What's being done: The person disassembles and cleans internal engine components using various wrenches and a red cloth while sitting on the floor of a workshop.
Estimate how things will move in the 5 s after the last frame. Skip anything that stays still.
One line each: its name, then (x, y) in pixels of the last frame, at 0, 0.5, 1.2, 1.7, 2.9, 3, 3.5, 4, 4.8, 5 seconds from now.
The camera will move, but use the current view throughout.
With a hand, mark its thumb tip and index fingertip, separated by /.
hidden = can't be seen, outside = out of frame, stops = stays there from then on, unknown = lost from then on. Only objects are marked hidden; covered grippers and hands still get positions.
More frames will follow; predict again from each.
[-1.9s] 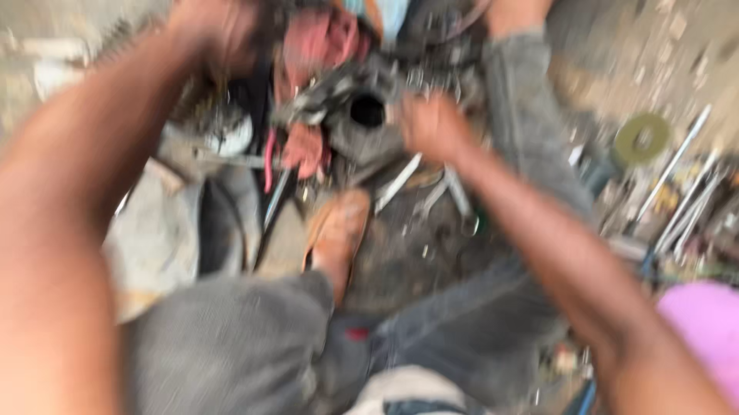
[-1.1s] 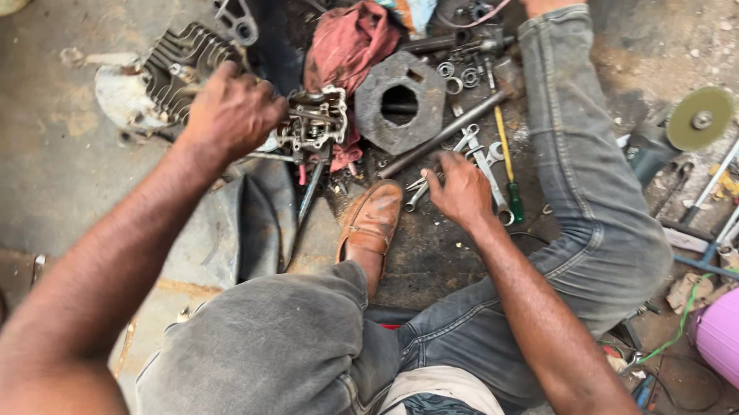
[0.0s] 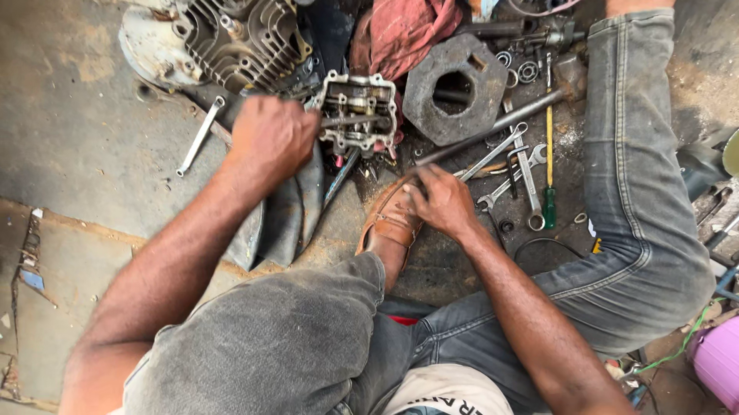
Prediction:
metal engine rocker cover: (357, 112) (356, 109) (402, 156) (440, 116) (440, 105) (438, 107) (425, 102) (435, 138) (430, 133) (423, 135)
long silver ring wrench: (344, 120) (345, 116) (366, 140) (409, 129) (363, 121) (348, 126) (374, 152) (449, 185) (462, 163) (471, 163)
left hand: (306, 128)/(290, 134) (307, 106)/(283, 123) (336, 158)/(321, 150) (385, 170)/(383, 146) (397, 136)/(401, 134) (398, 134)/(406, 130) (402, 144)/(396, 125) (431, 143)/(424, 105) (420, 125)/(408, 96) (415, 127)/(408, 97)
right hand: (409, 189)/(412, 173) (383, 148)/(396, 128) (443, 158)/(440, 137) (474, 149)/(498, 133) (372, 97)/(380, 65) (340, 106)/(359, 88) (354, 120)/(379, 149) (436, 222)/(457, 180) (467, 204)/(459, 195) (480, 204)/(487, 186)

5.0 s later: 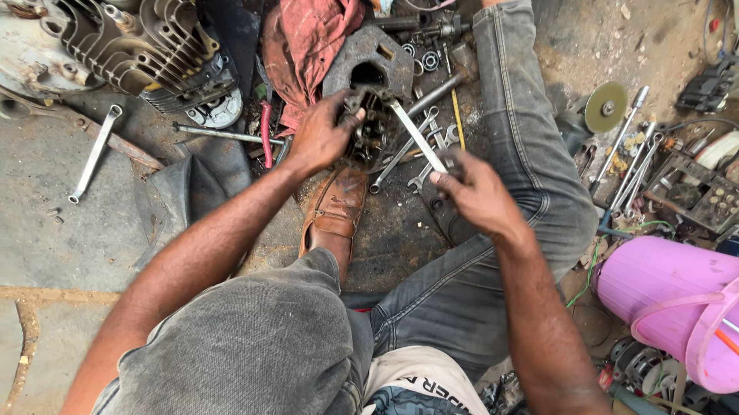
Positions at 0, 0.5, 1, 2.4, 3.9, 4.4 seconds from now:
metal engine rocker cover: (369, 124) (370, 120) (377, 120) (369, 111) (371, 114) (372, 106)
long silver ring wrench: (420, 141) (418, 135) (415, 138) (411, 125) (416, 124) (422, 117)
left hand: (363, 116)/(350, 90) (367, 116)/(358, 83) (369, 130)/(372, 64) (356, 94)/(368, 51) (370, 92)/(371, 68) (363, 94)/(367, 65)
right hand: (435, 176)/(436, 161) (436, 173)/(435, 166) (427, 174)/(421, 171) (427, 165)/(422, 162) (433, 159)/(425, 149) (446, 153)/(434, 137)

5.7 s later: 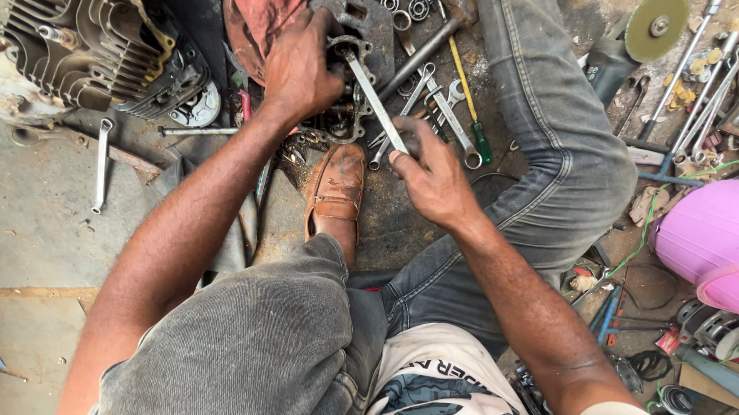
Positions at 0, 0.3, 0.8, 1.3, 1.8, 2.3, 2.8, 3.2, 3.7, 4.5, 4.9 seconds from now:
metal engine rocker cover: (339, 90) (342, 91) (344, 97) (346, 96) (345, 90) (343, 89) (336, 91) (331, 85) (326, 87) (318, 76) (321, 74)
long silver ring wrench: (376, 105) (372, 116) (367, 118) (367, 117) (369, 111) (382, 120) (443, 109) (450, 105) stops
left hand: (322, 69)/(325, 28) (331, 63)/(335, 33) (331, 76)/(341, 40) (336, 75)/(347, 33) (332, 62)/(342, 23) (329, 53)/(338, 31) (314, 74)/(318, 48) (312, 65)/(303, 42) (304, 57)/(290, 54) (330, 133)/(295, 71) (307, 122)/(328, 105)
right hand: (395, 153)/(395, 122) (391, 168)/(392, 130) (379, 176)/(381, 162) (381, 173)/(382, 157) (385, 168)/(385, 153) (400, 178)/(395, 163) (443, 157)/(453, 142) (427, 153)/(446, 131) (424, 154)/(438, 132) (418, 156)/(432, 133) (419, 156)/(432, 134)

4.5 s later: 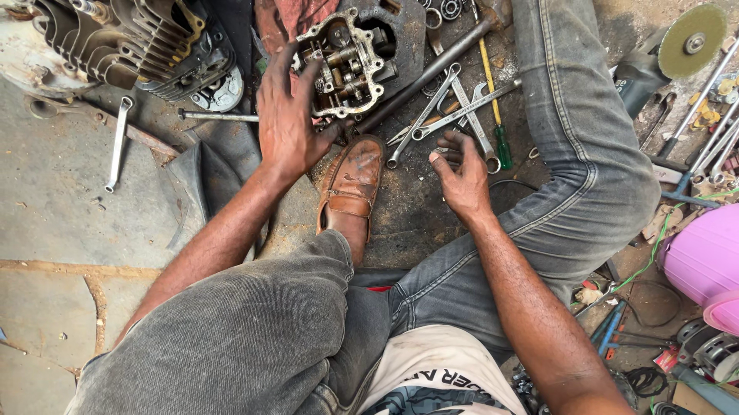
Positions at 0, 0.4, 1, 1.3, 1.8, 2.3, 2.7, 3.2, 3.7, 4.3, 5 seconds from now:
metal engine rocker cover: (339, 67) (342, 65) (357, 50) (361, 48) (352, 55) (366, 80) (356, 69) (350, 65) (348, 60) (333, 53) (356, 72)
left hand: (345, 126)/(317, 60) (324, 113)/(346, 97) (357, 118)/(296, 44) (361, 107)/(326, 44) (358, 118)/(323, 85) (350, 137)/(334, 114) (357, 129)/(326, 107) (361, 119)/(320, 94) (363, 116)/(321, 95) (342, 112)/(301, 89) (332, 138)/(311, 109)
right hand: (431, 157)/(447, 135) (433, 157)/(448, 136) (431, 158)/(447, 136) (430, 158)/(445, 137) (429, 158)/(443, 137) (426, 160)/(438, 139) (426, 161)/(437, 140) stops

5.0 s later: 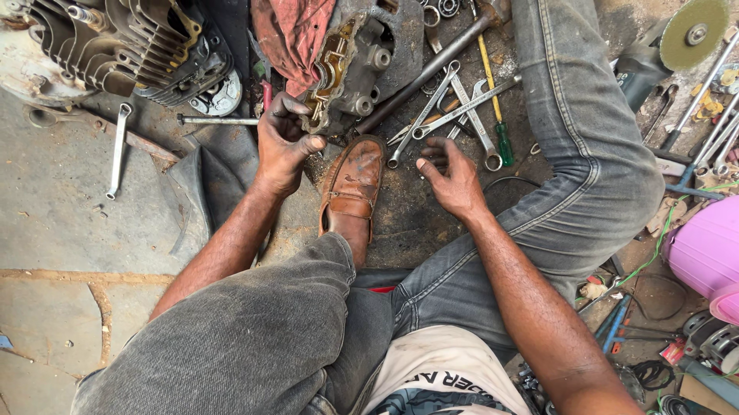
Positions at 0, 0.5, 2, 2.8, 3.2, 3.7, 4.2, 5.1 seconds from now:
metal engine rocker cover: (346, 75) (358, 36) (358, 49) stops
red cloth: (289, 37) (289, 37) (289, 37) (289, 37) (289, 37) (291, 55) (224, 77) (182, 86)
left hand: (324, 143)/(303, 113) (348, 96)/(329, 74) (336, 126)/(330, 87) (340, 140)/(330, 83) (329, 136)/(294, 80) (294, 41)/(268, 15) (235, 102)/(239, 96) (279, 164)/(221, 114)
right hand: (420, 163)/(429, 144) (419, 163)/(430, 143) (420, 163)/(431, 142) (419, 164)/(428, 143) (420, 164)/(429, 144) (420, 165)/(430, 145) (413, 166)/(420, 142) (278, 87)/(249, 60)

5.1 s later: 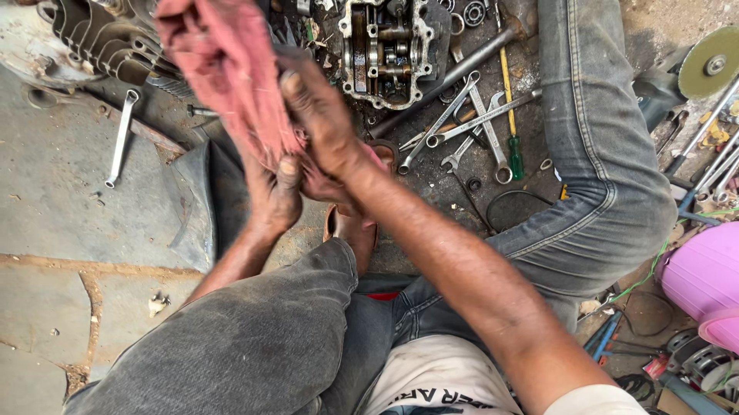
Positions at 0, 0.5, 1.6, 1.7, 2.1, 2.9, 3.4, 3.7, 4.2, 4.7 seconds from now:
red cloth: (237, 86) (220, 75) (275, 106) (297, 107) (282, 98) (273, 131) (284, 116) (297, 124) (315, 162) (315, 162)
left hand: (291, 161)/(233, 106) (231, 106)/(176, 88) (236, 136)/(251, 96) (299, 142)/(282, 96) (272, 134)/(250, 93) (205, 91)/(250, 102) (238, 82)/(240, 76) (255, 81)/(206, 83) (359, 115)/outside (388, 94)/outside
right hand: (297, 83)/(266, 52) (273, 168)/(252, 104) (308, 128)/(277, 134) (320, 104)/(283, 118) (288, 143)/(264, 110) (308, 166)/(305, 160) (319, 182)/(313, 173) (323, 203)/(344, 193) (474, 135)/(481, 125) (468, 129)/(471, 120)

